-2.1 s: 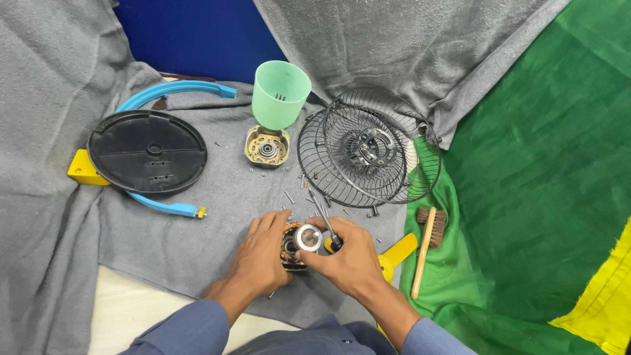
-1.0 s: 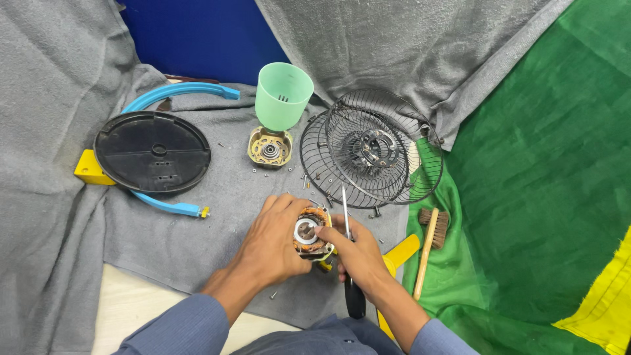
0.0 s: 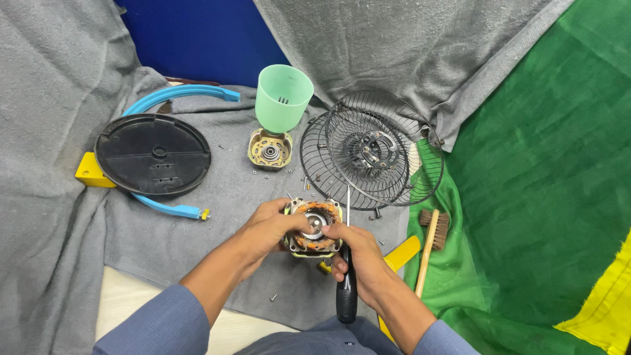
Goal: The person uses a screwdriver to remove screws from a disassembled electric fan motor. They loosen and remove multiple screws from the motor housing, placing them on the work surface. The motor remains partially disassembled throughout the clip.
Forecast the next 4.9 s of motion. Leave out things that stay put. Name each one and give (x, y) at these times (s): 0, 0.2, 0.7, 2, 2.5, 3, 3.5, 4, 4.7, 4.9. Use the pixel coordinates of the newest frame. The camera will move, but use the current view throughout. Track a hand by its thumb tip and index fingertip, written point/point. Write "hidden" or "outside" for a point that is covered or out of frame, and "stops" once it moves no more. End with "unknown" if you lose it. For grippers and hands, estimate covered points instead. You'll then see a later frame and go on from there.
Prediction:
black-handled screwdriver: (347, 254) (347, 253) (346, 255) (289, 193) (280, 175) (308, 187) (366, 221) (329, 219) (309, 215) (308, 215)
fan motor body with copper windings: (314, 228) (313, 227) (313, 228) (225, 208) (213, 210) (205, 215) (256, 230) (257, 234) (269, 227) (270, 227)
silver cylindrical rotor: (314, 226) (313, 224) (312, 227) (223, 206) (206, 212) (202, 216) (256, 228) hidden hidden hidden
metal motor end cover: (269, 150) (269, 150) (269, 150) (269, 150) (252, 162) (274, 181) (315, 225) (282, 233) (280, 223) (282, 224)
left hand: (308, 224)/(309, 216) (309, 222)/(310, 213) (311, 224)/(300, 203) (202, 191)/(225, 191) (182, 177)/(219, 185) (183, 183)/(210, 188) (248, 195)/(251, 208) (246, 181)/(278, 206) (228, 173)/(279, 198) (233, 171)/(283, 196)
right hand: (328, 228)/(328, 237) (325, 228)/(326, 238) (322, 230)/(323, 236) (265, 196)/(264, 150) (265, 189)/(266, 169) (275, 181)/(283, 177) (338, 200)/(337, 207) (293, 200)/(294, 206) (284, 264)/(276, 190) (286, 263)/(275, 188)

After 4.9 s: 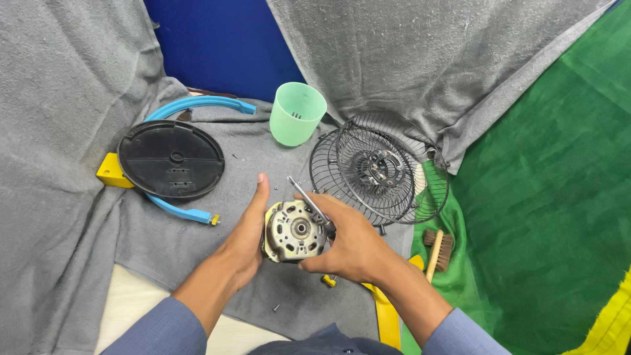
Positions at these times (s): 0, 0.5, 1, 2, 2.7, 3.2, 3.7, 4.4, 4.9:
black-handled screwdriver: (326, 223) (332, 219) (331, 219) (353, 245) (340, 256) (342, 256) (343, 258) (342, 258) (339, 264)
fan motor body with copper windings: (288, 233) (294, 228) (294, 227) (297, 227) (296, 233) (299, 234) (301, 236) (300, 235) (298, 240)
left hand: (259, 179)/(300, 205) (310, 213)/(292, 210) (312, 221)/(287, 209) (299, 207)/(294, 207) (295, 208)/(300, 215) (299, 209)/(300, 218) (305, 214)/(304, 219) (303, 215)/(303, 219) (304, 219)/(301, 228)
right hand: (304, 266)/(297, 196) (310, 261)/(307, 191) (309, 260)/(308, 190) (318, 219)/(313, 227) (316, 223)/(314, 245) (318, 221)/(322, 241) (322, 226)/(322, 246) (320, 226)/(313, 244) (317, 231)/(310, 251)

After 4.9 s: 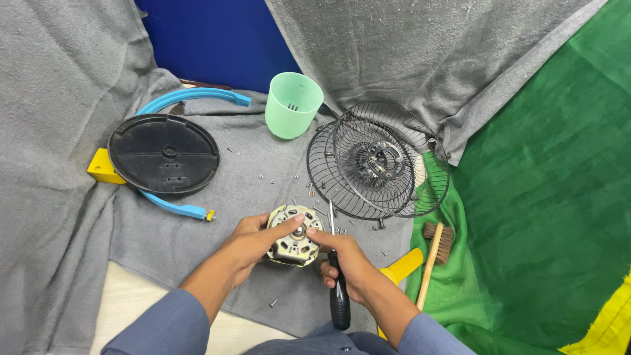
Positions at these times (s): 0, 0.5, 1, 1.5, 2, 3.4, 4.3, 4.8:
black-handled screwdriver: (335, 262) (334, 262) (335, 262) (336, 272) (334, 267) (361, 258) (340, 251) (354, 227)
metal motor end cover: (295, 234) (295, 232) (296, 232) (303, 248) (298, 242) (294, 237) (292, 237) (297, 249)
left hand: (299, 217)/(297, 224) (296, 215)/(297, 225) (295, 214)/(298, 225) (307, 234)/(305, 224) (300, 225)/(301, 220) (291, 222)/(297, 222) (290, 223)/(292, 222) (299, 236)/(291, 220)
right hand: (312, 228)/(306, 248) (311, 227)/(306, 248) (312, 228)/(307, 248) (315, 241)/(313, 257) (308, 234)/(309, 253) (335, 242)/(336, 240) (321, 241)/(325, 242) (323, 219)/(324, 227)

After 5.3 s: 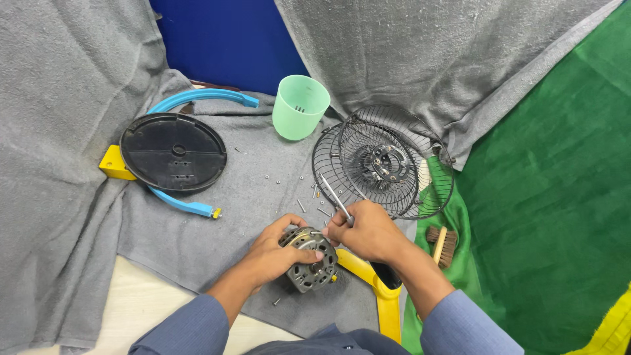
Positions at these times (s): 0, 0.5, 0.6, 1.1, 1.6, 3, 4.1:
black-handled screwdriver: (356, 226) (349, 228) (349, 227) (342, 223) (343, 220) (329, 206) (329, 210)
metal motor end cover: (313, 264) (312, 266) (312, 265) (305, 261) (301, 256) (302, 261) (304, 267)
long silver screw: (323, 237) (316, 240) (314, 239) (306, 233) (303, 227) (303, 231) (306, 232)
left hand: (320, 257)/(309, 233) (319, 259)/(310, 235) (320, 258)/(310, 235) (310, 249)/(304, 227) (305, 242)/(300, 224) (308, 254)/(302, 226) (310, 263)/(292, 221)
right hand: (329, 234)/(334, 235) (320, 238)/(326, 236) (318, 237)/(324, 236) (310, 230)/(315, 230) (311, 214)/(313, 219) (306, 223)/(301, 221) (308, 225)/(302, 223)

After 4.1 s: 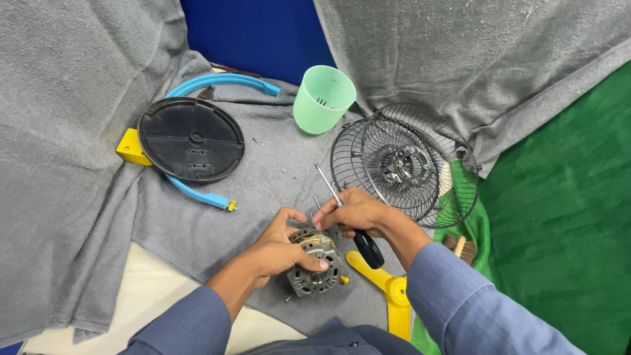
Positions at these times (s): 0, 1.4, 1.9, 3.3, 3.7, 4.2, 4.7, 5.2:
black-handled screwdriver: (346, 213) (355, 219) (352, 215) (358, 226) (361, 227) stops
left hand: (323, 267)/(307, 220) (323, 273)/(311, 226) (324, 274)/(311, 227) (323, 275)/(311, 228) (325, 275)/(313, 228) (326, 272)/(320, 234) (330, 267)/(320, 240) (330, 264)/(323, 233)
right hand: (323, 227)/(317, 223) (331, 230)/(327, 228) (324, 235)/(320, 231) (331, 233)/(324, 235) (335, 238)/(327, 237) (330, 236)/(325, 235) (331, 232)/(328, 232) (329, 231)/(329, 231)

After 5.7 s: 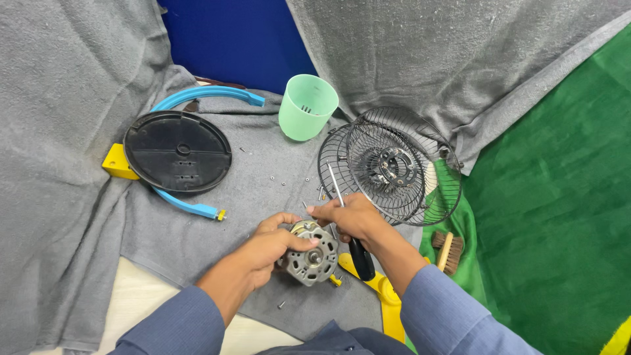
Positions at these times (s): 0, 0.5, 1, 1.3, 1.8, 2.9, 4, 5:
black-handled screwdriver: (348, 220) (346, 220) (345, 222) (346, 220) (352, 216) (350, 239) (347, 268) (340, 272)
fan motor body with copper windings: (309, 251) (305, 245) (305, 247) (307, 245) (309, 245) (294, 222) stops
metal motor end cover: (313, 256) (310, 249) (310, 251) (311, 248) (315, 249) (303, 223) (300, 220) (300, 219)
left hand: (314, 242)/(305, 224) (309, 232)/(300, 219) (310, 234)/(299, 222) (311, 232)/(297, 220) (315, 235)/(299, 220) (302, 239)/(291, 202) stops
right hand: (312, 212)/(319, 220) (310, 226)/(306, 218) (311, 226)/(303, 215) (310, 223)/(306, 215) (333, 214)/(335, 193) (341, 244)/(336, 222) (350, 274)/(343, 259) (342, 292)/(339, 264)

